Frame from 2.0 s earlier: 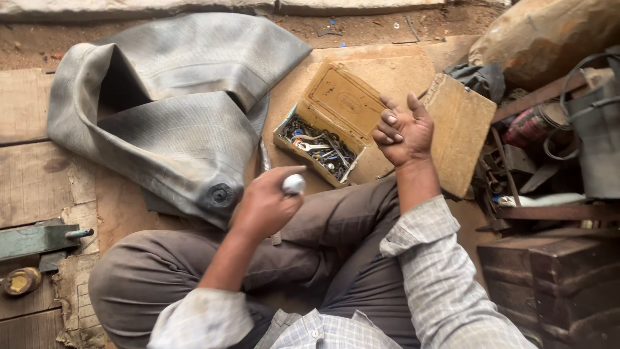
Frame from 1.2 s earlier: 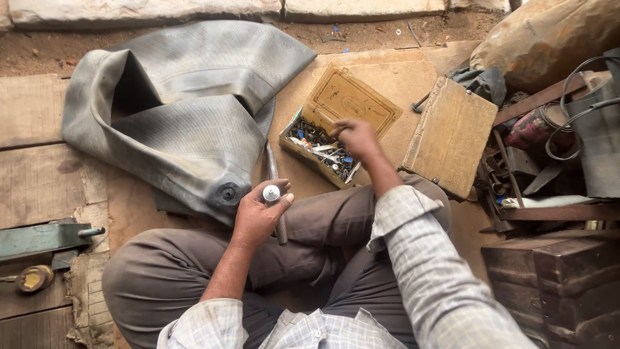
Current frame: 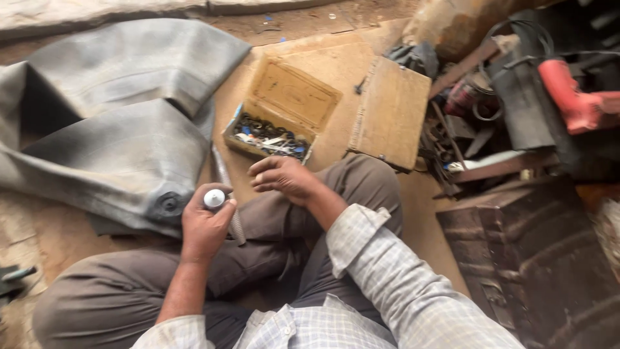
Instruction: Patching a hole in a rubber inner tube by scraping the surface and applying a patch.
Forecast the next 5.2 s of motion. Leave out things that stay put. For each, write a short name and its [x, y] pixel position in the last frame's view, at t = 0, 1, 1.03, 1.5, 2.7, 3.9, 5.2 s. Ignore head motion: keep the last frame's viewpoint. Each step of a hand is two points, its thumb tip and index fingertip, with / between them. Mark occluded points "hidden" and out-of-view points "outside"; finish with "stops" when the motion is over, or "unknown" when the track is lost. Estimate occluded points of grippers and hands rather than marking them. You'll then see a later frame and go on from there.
small silver glue tube: [214, 200] [218, 221] [219, 222] [223, 224] [227, 223] [224, 212] [222, 213]
small dark valve piece: hidden [260, 205] [260, 205] [260, 202] [244, 207] hidden hidden
left hand: [233, 198]/[231, 192] [240, 215]/[227, 224] [241, 216]/[227, 224] [243, 220]/[229, 225] [244, 219]/[230, 223] [243, 205]/[234, 210] [239, 207]/[229, 209]
right hand: [257, 177]/[253, 171] [269, 201]/[257, 197] [269, 202]/[257, 198] [268, 198]/[255, 195] [250, 204]/[247, 201] [258, 129]/[257, 124] [275, 132]/[275, 135]

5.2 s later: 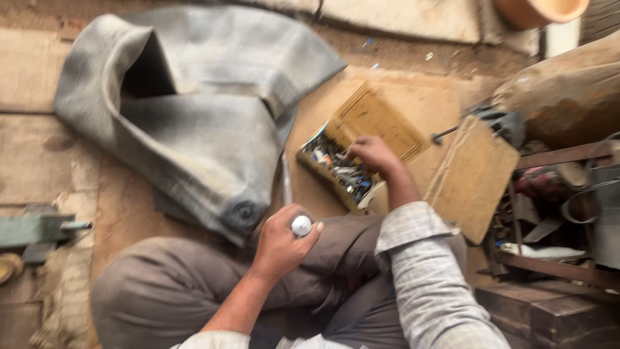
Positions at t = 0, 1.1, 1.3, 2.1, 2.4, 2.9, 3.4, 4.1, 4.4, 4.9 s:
small silver glue tube: [301, 226] [299, 227] [296, 227] [294, 226] [295, 225] [293, 238] [300, 247] [290, 264] [293, 268] [295, 269]
bent metal wire tool: hidden hidden hidden [385, 136] [411, 140] [366, 212] [367, 214] [345, 235] stops
left hand: [320, 225]/[309, 224] [318, 228]/[307, 229] [317, 228]/[306, 230] [317, 225]/[306, 229] [317, 225]/[308, 227] [312, 238]/[308, 225] [305, 243]/[313, 242] [283, 242]/[302, 236] [285, 245]/[303, 236] [288, 247]/[303, 237]
right hand: [352, 152]/[349, 154] [396, 139]/[378, 147] [418, 130]/[398, 138] [417, 116]/[399, 122] [448, 122]/[427, 127] [345, 223]/[349, 227] [356, 227]/[347, 218] [316, 256]/[317, 242] [316, 257]/[315, 243] [313, 261]/[311, 247]

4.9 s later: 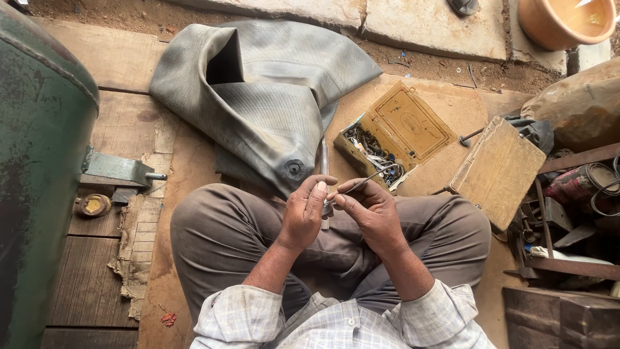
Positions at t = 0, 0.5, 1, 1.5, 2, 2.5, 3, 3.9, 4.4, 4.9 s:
bent metal wire tool: [368, 178] [368, 179] [366, 181] [365, 182] [363, 183] [363, 183] [369, 189] [369, 195] [367, 196] [363, 197]
right hand: [341, 198]/[340, 190] [340, 200]/[339, 191] [338, 202]/[338, 192] [336, 203]/[337, 194] [335, 203]/[335, 195] [333, 203]/[335, 196] [346, 205]/[345, 194] [344, 210]/[339, 199] stops

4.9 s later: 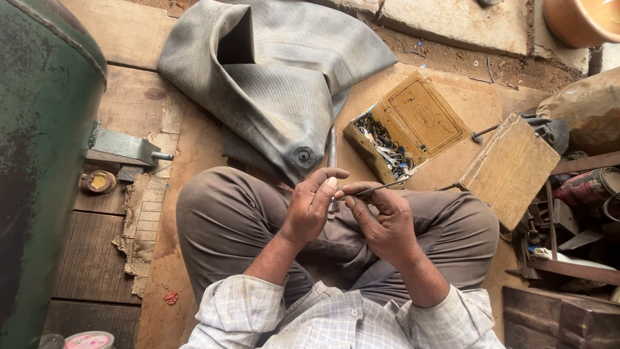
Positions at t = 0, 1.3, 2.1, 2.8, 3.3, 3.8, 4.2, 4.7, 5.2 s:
bent metal wire tool: [375, 188] [374, 190] [379, 182] [380, 176] [374, 186] stops
left hand: [332, 180]/[346, 176] [331, 179]/[344, 175] [351, 203]/[343, 186] [346, 199]/[347, 194] [351, 209]/[346, 200] [352, 212]/[347, 204] [353, 212]/[351, 191] [354, 212]/[354, 191] [353, 211]/[347, 201]
right hand: [350, 201]/[346, 190] [344, 201]/[341, 195] [353, 194]/[356, 192] [375, 181]/[366, 167] [362, 196]/[353, 185] [359, 196]/[358, 190] [358, 196]/[351, 183] [357, 195]/[350, 180] [357, 195]/[354, 188]

